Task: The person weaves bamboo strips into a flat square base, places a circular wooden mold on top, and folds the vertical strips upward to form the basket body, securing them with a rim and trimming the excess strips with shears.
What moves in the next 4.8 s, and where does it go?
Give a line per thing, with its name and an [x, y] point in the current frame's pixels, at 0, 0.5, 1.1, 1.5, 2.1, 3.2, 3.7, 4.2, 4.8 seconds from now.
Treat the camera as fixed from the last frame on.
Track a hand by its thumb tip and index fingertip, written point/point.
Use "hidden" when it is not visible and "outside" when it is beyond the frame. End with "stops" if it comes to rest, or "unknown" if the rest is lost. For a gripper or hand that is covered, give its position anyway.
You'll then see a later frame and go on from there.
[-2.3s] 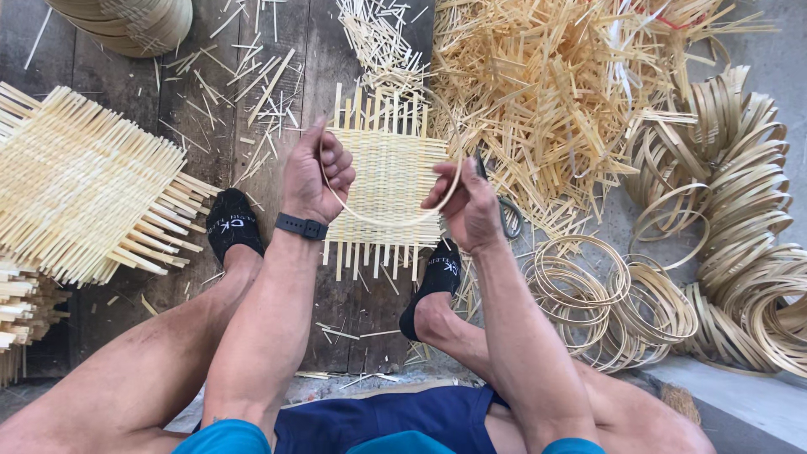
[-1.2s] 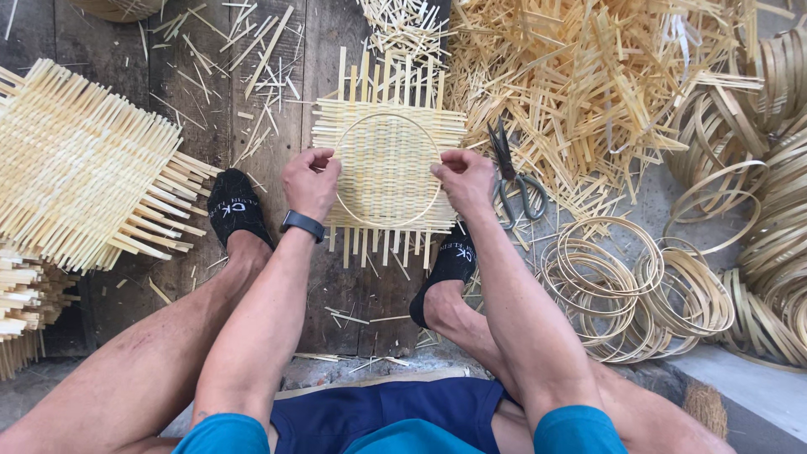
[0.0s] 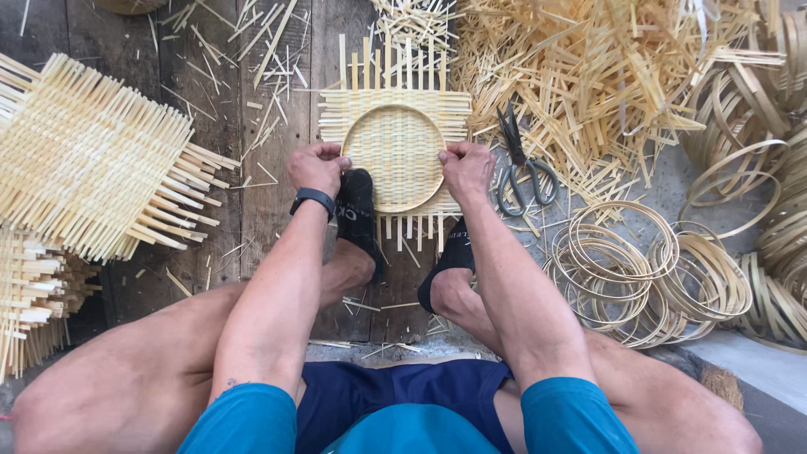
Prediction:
thin bamboo rim hoop: [393, 158] [395, 153] [401, 144] [403, 141] [400, 142] [395, 152] [385, 155] [345, 160] hidden
woven bamboo mat: [395, 151] [395, 151] [405, 130] [410, 130] [399, 137] [395, 154] [384, 160] [345, 163] [403, 140]
left hand: [346, 158]/[340, 147] [346, 157]/[338, 150] [395, 99]/[394, 92] [400, 93]/[392, 96] [401, 95]/[396, 95] [372, 86]/[359, 77] [347, 122]/[347, 134] [353, 135]/[331, 103] [392, 190]/[400, 185]
right hand: [444, 152]/[446, 145] [447, 150]/[450, 143] [365, 203]/[365, 147] [370, 195]/[370, 161] [407, 97]/[408, 82] [382, 88]/[389, 103] [356, 103]/[382, 106] [574, 119]/[584, 121] [509, 188]/[527, 178]

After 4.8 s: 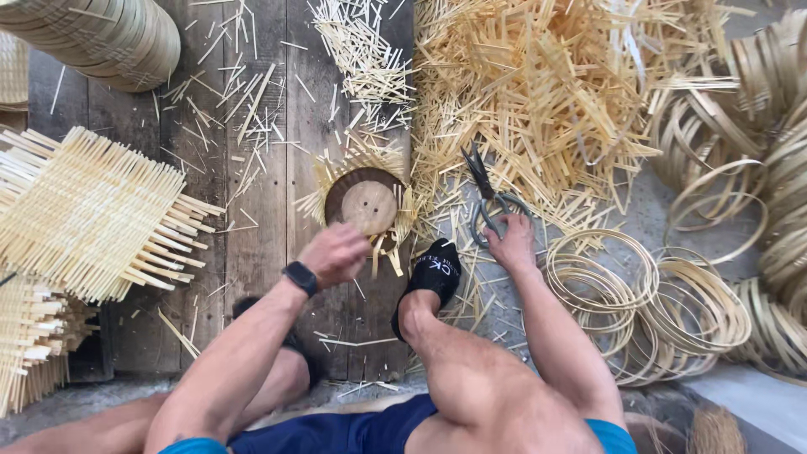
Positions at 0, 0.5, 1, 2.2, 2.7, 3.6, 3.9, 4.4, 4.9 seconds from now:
metal shears: [492, 199] [480, 216] [461, 195] [443, 229] [445, 218] [437, 199] [445, 205] stops
left hand: [357, 249]/[364, 243] [393, 223]/[387, 169] [394, 221]/[359, 174] [402, 215]/[374, 172] [405, 210]/[376, 168] [396, 231]/[397, 183] [377, 244]/[398, 198] [394, 237]/[373, 172] [377, 242]/[388, 183]
right hand: [485, 233]/[503, 220] [483, 244]/[492, 232] [417, 216]/[427, 222] [441, 240]/[462, 246] [436, 224]/[462, 218] [441, 211]/[460, 195] [459, 210]/[467, 202] stops

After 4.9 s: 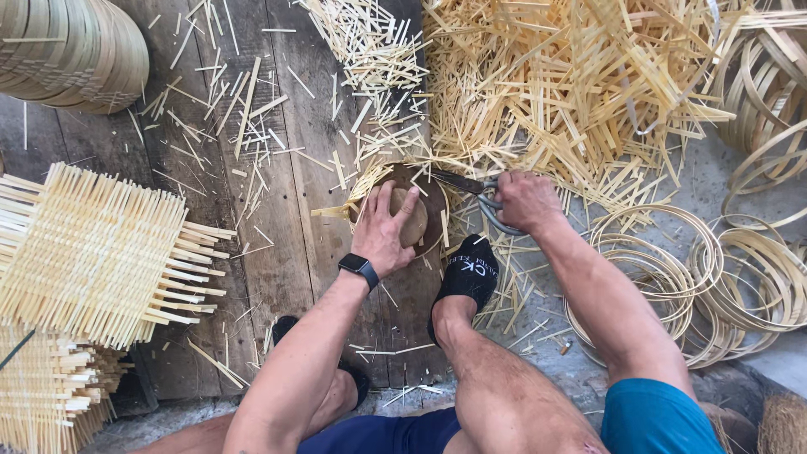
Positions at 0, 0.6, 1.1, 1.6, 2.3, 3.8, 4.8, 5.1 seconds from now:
woven bamboo mat: [388, 202] [386, 200] [392, 188] [398, 185] [415, 188] hidden hidden hidden
metal shears: [480, 190] [486, 194] [476, 192] [485, 198] [475, 207] [573, 154] [564, 177] [564, 177]
round wooden mold: [400, 211] [396, 217] [397, 211] [398, 210] [402, 216] [400, 217] [409, 224] [405, 225]
left hand: [410, 250]/[416, 185] [421, 235]/[398, 183] [425, 229]/[394, 180] [416, 243]/[421, 190] [417, 243]/[399, 185] [416, 232]/[374, 180] [391, 168]/[383, 163] [362, 217]/[358, 211]
right hand: [496, 193]/[510, 185] [494, 210]/[518, 189] [489, 200]/[505, 187] [487, 201]/[508, 184] [494, 212]/[499, 191] [548, 184]/[594, 172] [445, 210]/[451, 205] [447, 227]/[447, 230]

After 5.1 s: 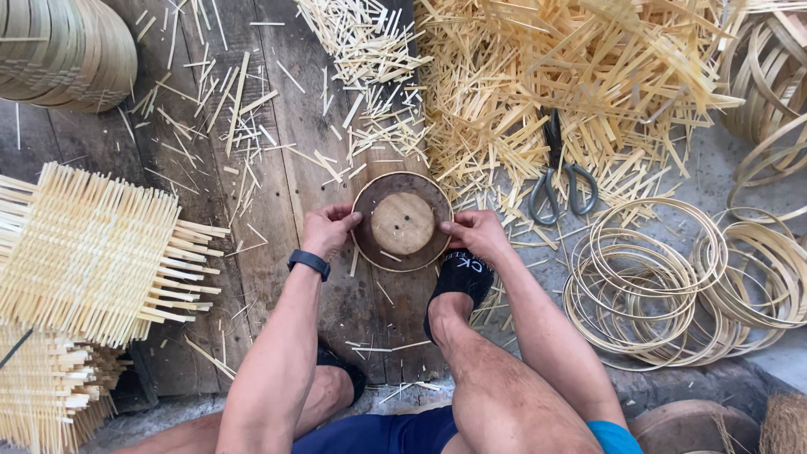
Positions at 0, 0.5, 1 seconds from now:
thin bamboo rim hoop: [402, 222] [400, 203] [399, 193]
round wooden mold: [402, 222] [398, 198] [403, 192]
left hand: [359, 215]/[355, 209] [357, 219]/[363, 212] [377, 227]/[378, 216]

